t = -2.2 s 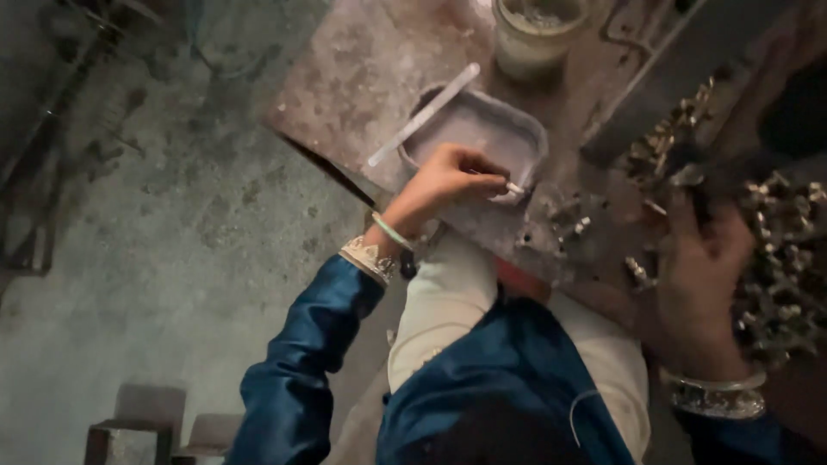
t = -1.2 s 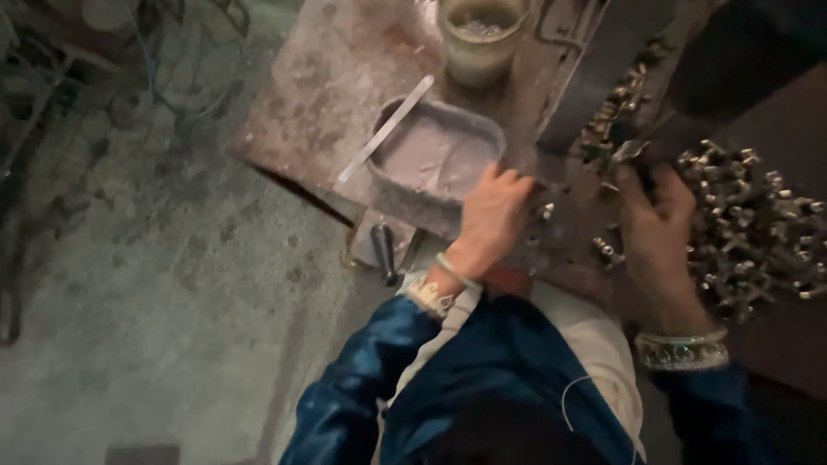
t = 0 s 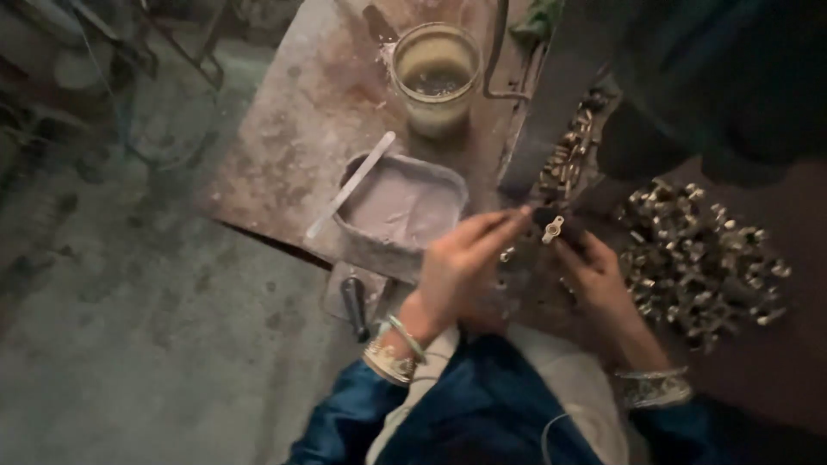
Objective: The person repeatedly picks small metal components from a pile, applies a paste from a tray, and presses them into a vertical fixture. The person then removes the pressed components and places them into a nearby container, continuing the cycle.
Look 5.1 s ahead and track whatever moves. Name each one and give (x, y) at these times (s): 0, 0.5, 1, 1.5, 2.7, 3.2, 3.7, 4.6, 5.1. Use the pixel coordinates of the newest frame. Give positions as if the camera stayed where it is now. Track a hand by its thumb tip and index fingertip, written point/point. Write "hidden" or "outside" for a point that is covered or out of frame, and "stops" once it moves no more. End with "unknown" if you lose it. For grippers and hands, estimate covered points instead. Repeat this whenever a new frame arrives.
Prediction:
dark handheld holder tool: (571, 236) (547, 233) (595, 206) (598, 170) (602, 166) (609, 163) (603, 172) (629, 216) (631, 200)
small metal component: (553, 230) (493, 158) hidden hidden hidden hidden hidden hidden hidden
small metal component: (507, 256) (539, 225) (575, 191) (578, 177) (596, 179) (599, 180) (590, 183) (586, 214) (595, 185)
small metal component: hidden hidden hidden hidden (596, 268) hidden hidden (525, 253) (525, 253)
small metal pin: hidden hidden hidden hidden hidden hidden (580, 233) (514, 226) (477, 223)
left hand: (507, 238)/(533, 208) (471, 174)/(469, 151) (569, 216)/(564, 187) (571, 253)/(587, 227) (579, 264)/(592, 244) (558, 281)/(582, 237) (541, 258)/(552, 225) (448, 223)/(453, 220) (464, 235)/(468, 227)
right hand: (567, 237)/(563, 213) (552, 279)/(545, 251) (569, 217)/(565, 201) (601, 188)/(615, 167) (586, 191)/(571, 185) (592, 190)/(575, 190) (592, 188)/(576, 179) (607, 206)/(606, 200) (615, 209)/(614, 207)

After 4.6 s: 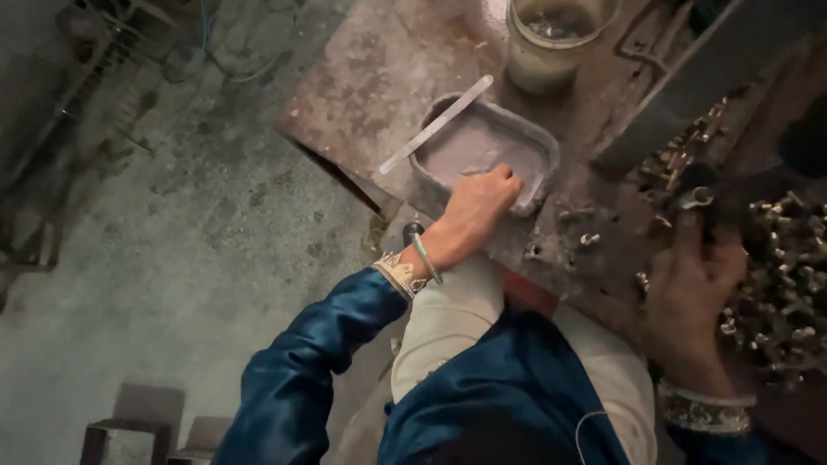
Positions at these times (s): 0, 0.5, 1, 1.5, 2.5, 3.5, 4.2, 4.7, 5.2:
dark handheld holder tool: (718, 217) (719, 202) (721, 202) (722, 202) hidden (633, 212) (696, 162) (692, 171) (681, 177)
small metal component: (698, 198) (707, 178) (703, 179) (705, 182) (721, 210) hidden hidden hidden hidden
small metal component: (587, 240) (587, 240) (587, 240) (587, 240) hidden (616, 208) (669, 159) (669, 166) (657, 172)
small metal component: hidden hidden hidden hidden hidden hidden hidden (629, 280) (624, 230)
small metal pin: (575, 208) (537, 197) (558, 240) hidden hidden hidden hidden hidden hidden
left hand: (502, 192)/(508, 190) (520, 207)/(525, 200) (552, 253)/(555, 240) (580, 221)/(598, 192) (684, 211)/(720, 165) (617, 228)/(617, 193) (644, 267)/(671, 251) (606, 290)/(621, 261) (576, 261)/(617, 245)
right hand: (696, 202)/(696, 195) (697, 208)/(697, 206) (703, 198)/(707, 190) (696, 195)/(700, 185) (666, 211)/(664, 192) (614, 229)/(627, 207) (673, 182)/(659, 170) (669, 189)/(652, 178) (661, 197)/(647, 181)

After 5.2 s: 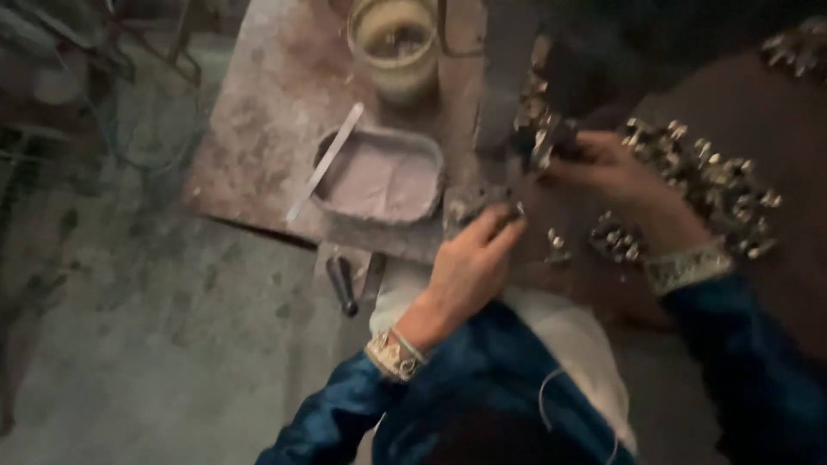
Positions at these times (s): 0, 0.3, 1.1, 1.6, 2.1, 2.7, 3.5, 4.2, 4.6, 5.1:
dark handheld holder tool: (566, 143) (567, 137) (600, 161) (591, 160) (587, 156) (601, 150) (585, 148) (569, 162) (571, 190) (529, 216)
small metal component: (541, 147) (541, 143) (583, 144) (568, 149) (566, 141) (580, 135) (561, 137) (533, 145) (549, 181) (389, 64)
small metal component: (516, 211) (514, 211) (508, 214) (508, 214) (508, 214) (508, 214) (508, 214) (508, 214) (508, 214) (528, 189)
small metal pin: hidden hidden hidden (442, 201) (484, 232) hidden hidden hidden hidden hidden
left hand: (505, 247)/(530, 222) (518, 220)/(519, 208) (423, 201)/(425, 193) (432, 200)/(435, 190) (479, 249)/(475, 235) (499, 212)/(504, 197) (480, 229)/(474, 202) (493, 166)/(458, 113) (491, 217)/(496, 196) (411, 107)/(407, 79)
right hand: (556, 167)/(541, 156) (555, 162)/(542, 155) (582, 169)/(587, 185) (567, 162)/(561, 159) (569, 160)/(569, 155) (581, 157)/(579, 136) (565, 158)/(563, 147) (555, 158)/(544, 145) (549, 210)/(542, 196) (536, 244)/(520, 220)

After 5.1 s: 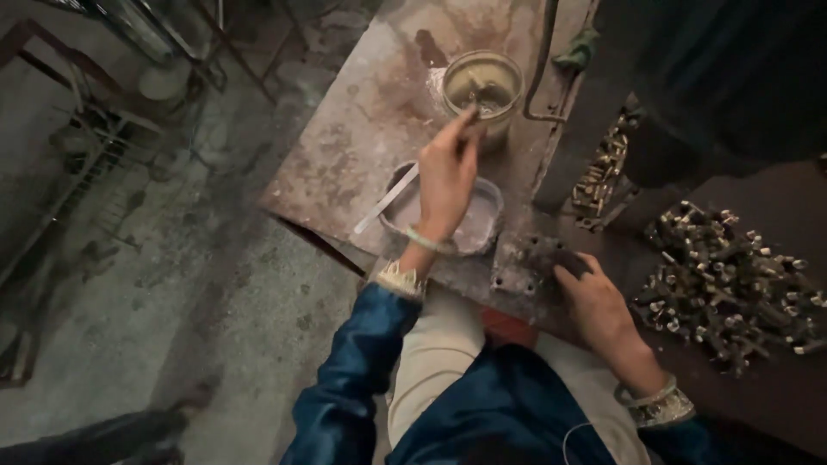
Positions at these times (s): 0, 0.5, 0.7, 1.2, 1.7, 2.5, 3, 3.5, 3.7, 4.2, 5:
dark handheld holder tool: (570, 264) (634, 229) (622, 221) (615, 206) (607, 211) (623, 211) (633, 205) (631, 208) (635, 207) (634, 205) (628, 203)
small metal component: (582, 237) (616, 211) (607, 205) (602, 187) (591, 199) (601, 213) (609, 197) (611, 202) (617, 202) (616, 198) (608, 196)
left hand: (485, 144)/(486, 118) (599, 225)/(605, 196) (600, 231)/(598, 193) (584, 262)/(585, 229) (602, 277)/(599, 249) (534, 300)/(552, 263) (573, 312)/(584, 296) (602, 260)/(600, 256) (599, 268)/(596, 260) (595, 269)/(595, 256) (602, 291)/(619, 261)
right hand: (572, 292)/(560, 265) (614, 220)/(615, 200) (607, 222)/(608, 201) (594, 204)/(593, 192) (594, 217)/(590, 199) (605, 225)/(592, 212) (611, 215)/(603, 194) (613, 213)/(605, 199) (615, 212)/(605, 196) stops

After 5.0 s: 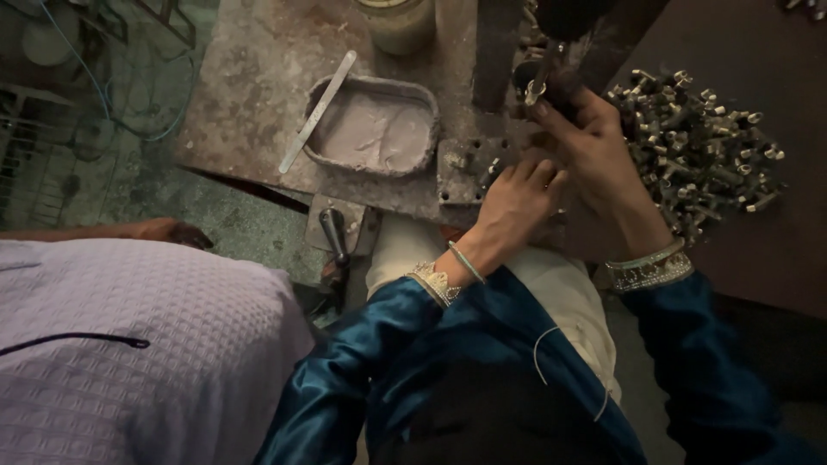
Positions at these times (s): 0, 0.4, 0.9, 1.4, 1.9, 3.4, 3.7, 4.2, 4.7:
dark handheld holder tool: (561, 98) (559, 116) (572, 114) (576, 108) (574, 112) (556, 161) (530, 200) (547, 133) (565, 74)
small metal component: (534, 90) (540, 95) (551, 103) (555, 99) (554, 98) (533, 157) (481, 160) hidden hidden
small metal component: (491, 171) (491, 171) (491, 171) (491, 171) (491, 171) (491, 171) (502, 150) (522, 112) (537, 78)
small metal component: hidden hidden hidden hidden hidden hidden hidden (533, 193) (554, 187)
small metal pin: hidden (462, 151) (447, 157) (434, 163) (478, 195) hidden hidden hidden hidden
left hand: (553, 201)/(565, 166) (442, 178)/(461, 152) (410, 157)/(416, 156) (422, 171)/(426, 163) (480, 210)/(477, 196) (468, 148)/(478, 126) (472, 156)/(473, 142) (516, 141)/(512, 111) (532, 203)/(544, 190)
right hand: (544, 106)/(535, 91) (541, 116)/(540, 98) (550, 119)/(547, 113) (555, 124)/(554, 118) (550, 119)/(545, 120) (544, 182)/(540, 167) (523, 224)/(523, 207) (528, 142)/(525, 120) (549, 100)/(536, 93)

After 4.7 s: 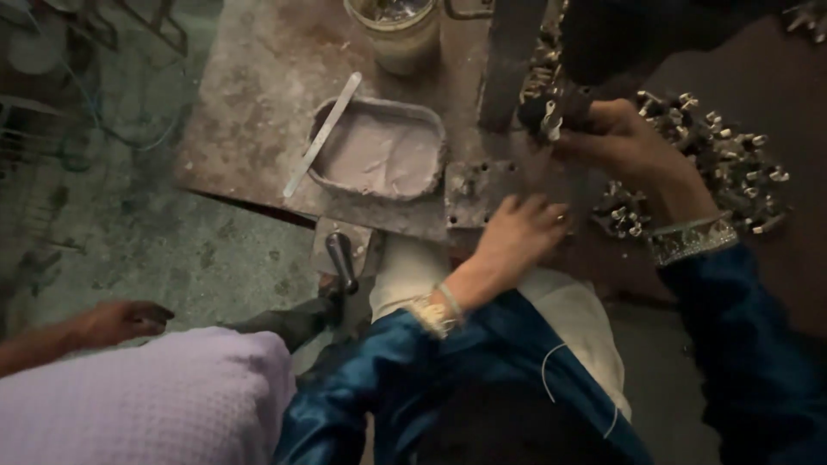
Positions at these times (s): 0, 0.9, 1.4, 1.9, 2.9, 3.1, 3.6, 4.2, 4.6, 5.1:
dark handheld holder tool: (576, 114) (566, 132) (577, 124) (572, 144) (575, 156) (580, 152) (576, 149) (565, 155) (568, 156) (562, 187)
small metal component: (550, 120) (541, 133) (552, 125) (549, 131) (553, 142) (556, 136) (553, 133) (544, 142) (544, 143) (533, 182)
small metal component: (563, 221) (527, 220) (504, 213) (497, 213) (497, 213) (497, 213) (497, 213) (497, 213) (497, 213) hidden
small metal pin: hidden hidden (557, 197) (522, 207) (456, 225) (480, 233) hidden hidden hidden hidden
left hand: (542, 236)/(553, 223) (500, 250)/(518, 210) (496, 221)/(501, 181) (548, 240)/(555, 218) (453, 231)/(453, 217) (477, 248)/(473, 233) (477, 201)/(461, 186) (464, 207)/(456, 190) (469, 219)/(459, 196) (502, 187)/(525, 161)
right hand: (561, 138)/(547, 130) (553, 145)/(543, 134) (558, 141)/(543, 129) (554, 148)/(551, 139) (557, 156)/(557, 152) (557, 158)/(557, 165) (555, 148)/(553, 144) (551, 153)/(551, 138) (550, 156)/(545, 146) (549, 197)/(544, 177)

